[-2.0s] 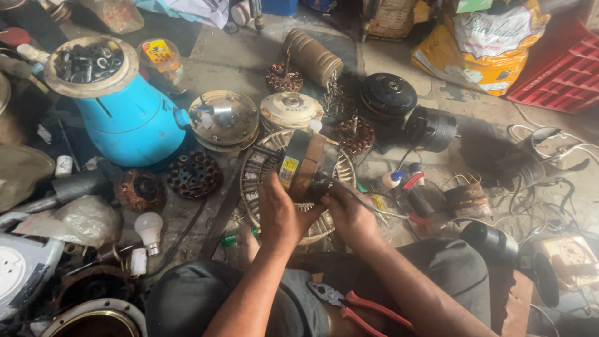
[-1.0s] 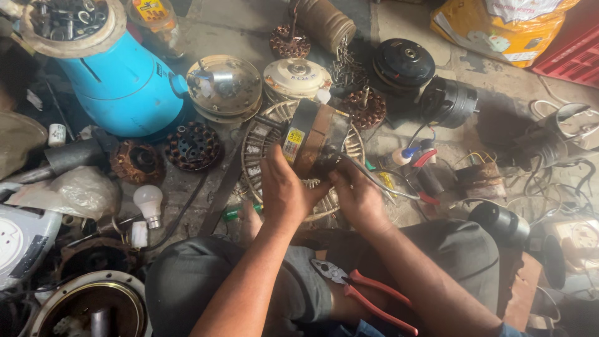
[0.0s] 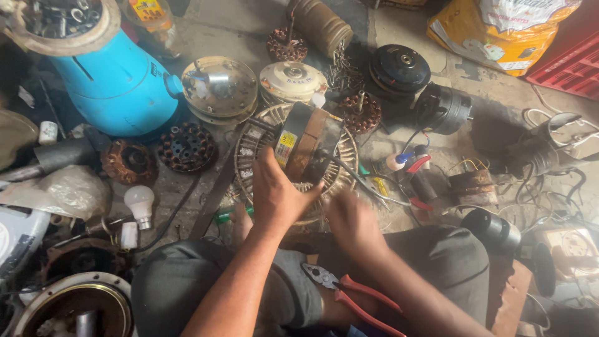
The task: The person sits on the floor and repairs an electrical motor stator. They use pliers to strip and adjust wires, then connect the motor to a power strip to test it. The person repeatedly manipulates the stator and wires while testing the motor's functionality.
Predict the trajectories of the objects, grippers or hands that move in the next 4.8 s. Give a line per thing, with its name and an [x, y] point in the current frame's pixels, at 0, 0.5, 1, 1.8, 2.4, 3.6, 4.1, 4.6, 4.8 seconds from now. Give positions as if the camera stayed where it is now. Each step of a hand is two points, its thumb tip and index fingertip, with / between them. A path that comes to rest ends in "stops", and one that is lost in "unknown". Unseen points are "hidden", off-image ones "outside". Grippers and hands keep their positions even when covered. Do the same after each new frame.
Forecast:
red-handled pliers: [346, 290] [363, 269] [368, 216] [367, 217] [364, 217] [363, 220] [362, 216] stops
right hand: [328, 214]/[335, 207] [388, 297]/[375, 281] [401, 259]/[378, 224] [400, 259]/[364, 220] [399, 261]/[363, 227] [402, 268]/[360, 233] [399, 262]/[360, 232] [399, 263]/[363, 232] [407, 261]/[361, 229]

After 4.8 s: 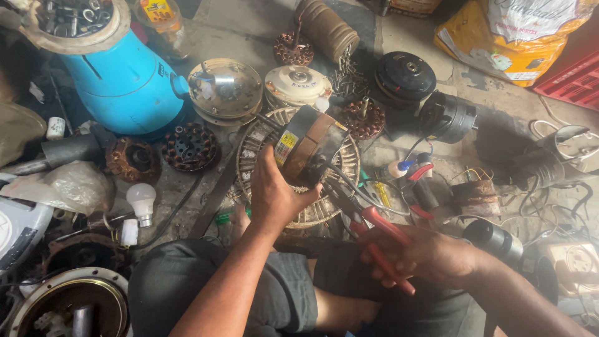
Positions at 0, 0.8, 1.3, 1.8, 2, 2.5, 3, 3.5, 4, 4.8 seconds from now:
motor stator with copper windings and black rear cover: [314, 150] [315, 152] [319, 153] [319, 153] [319, 154] [317, 156] [315, 158] [315, 160] [316, 161] [308, 172]
black motor end cover with rotor shaft and yellow label: [292, 138] [293, 139] [296, 144] [297, 144] [297, 145] [293, 149] [293, 151] [292, 154] [293, 154] [282, 165]
red-handled pliers: [365, 221] [364, 233] [352, 183] stops
long thin motor bolt: hidden hidden hidden hidden hidden hidden hidden hidden [262, 160] [241, 172]
left hand: [320, 186]/[269, 142] [321, 188]/[270, 144] [327, 194]/[274, 151] [312, 191]/[275, 149] [316, 193]/[275, 150] [266, 158]/[275, 160] [273, 155]/[267, 162] [267, 153]/[272, 160] [269, 156]/[276, 169] [179, 150]/[188, 163]
right hand: [405, 269]/[362, 235] [388, 280]/[364, 244] [345, 201]/[353, 184] [339, 179]/[337, 174] [331, 186]/[338, 174] [327, 194]/[342, 174] [326, 198]/[333, 187] [328, 200]/[334, 188] [327, 202]/[329, 194] [305, 210]/[306, 204]

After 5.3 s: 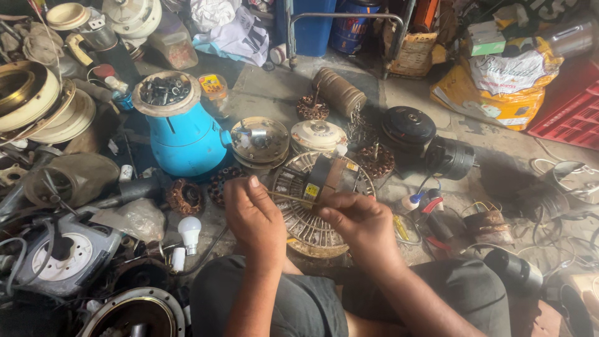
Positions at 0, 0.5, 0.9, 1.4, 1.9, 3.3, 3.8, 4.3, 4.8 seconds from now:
motor stator with copper windings and black rear cover: [338, 183] [338, 183] [338, 183] [335, 187] [351, 186] [366, 191] [352, 175] [357, 178] [360, 180]
black motor end cover with rotor shaft and yellow label: [317, 180] [317, 180] [317, 180] [313, 183] [329, 175] [272, 154] [308, 163] [316, 166] [317, 169]
long thin motor bolt: [292, 198] [285, 217] [290, 228] hidden hidden hidden hidden hidden hidden
left hand: [254, 178]/[260, 188] [247, 204]/[257, 214] [256, 206]/[259, 213] [216, 233]/[209, 226] [339, 183]/[321, 171] [272, 170]/[260, 146] [293, 179]/[293, 146] [303, 186]/[303, 148] [304, 187]/[306, 151]
right hand: [324, 214]/[326, 206] [324, 212]/[319, 225] [319, 221]/[307, 210] [344, 195]/[362, 157] [338, 210]/[359, 157] [377, 217]/[393, 165] [319, 180]/[324, 158] [331, 181]/[337, 163] [334, 183]/[339, 167]

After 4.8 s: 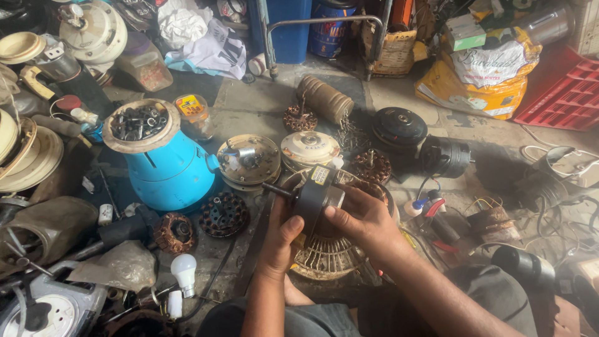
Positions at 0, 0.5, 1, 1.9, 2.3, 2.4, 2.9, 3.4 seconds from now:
motor stator with copper windings and black rear cover: [360, 204] [362, 203] [360, 209] [417, 209] [445, 228] [452, 229] [456, 245] [466, 246]
black motor end cover with rotor shaft and yellow label: [313, 198] [316, 199] [281, 202] [322, 203] [328, 216] [331, 215] [332, 221] [332, 221]
left hand: [301, 222]/[297, 176] [301, 219]/[299, 184] [266, 192]/[272, 193] [343, 201]/[295, 184] [355, 232]/[312, 200] [353, 230]/[310, 199] [454, 256]/[413, 217] [460, 255]/[420, 211]
right hand: [332, 211]/[334, 188] [328, 214]/[332, 182] [366, 238]/[370, 191] [409, 246]/[433, 225] [478, 234]/[458, 229] [490, 237]/[462, 228] [487, 267]/[460, 244] [489, 275]/[478, 250]

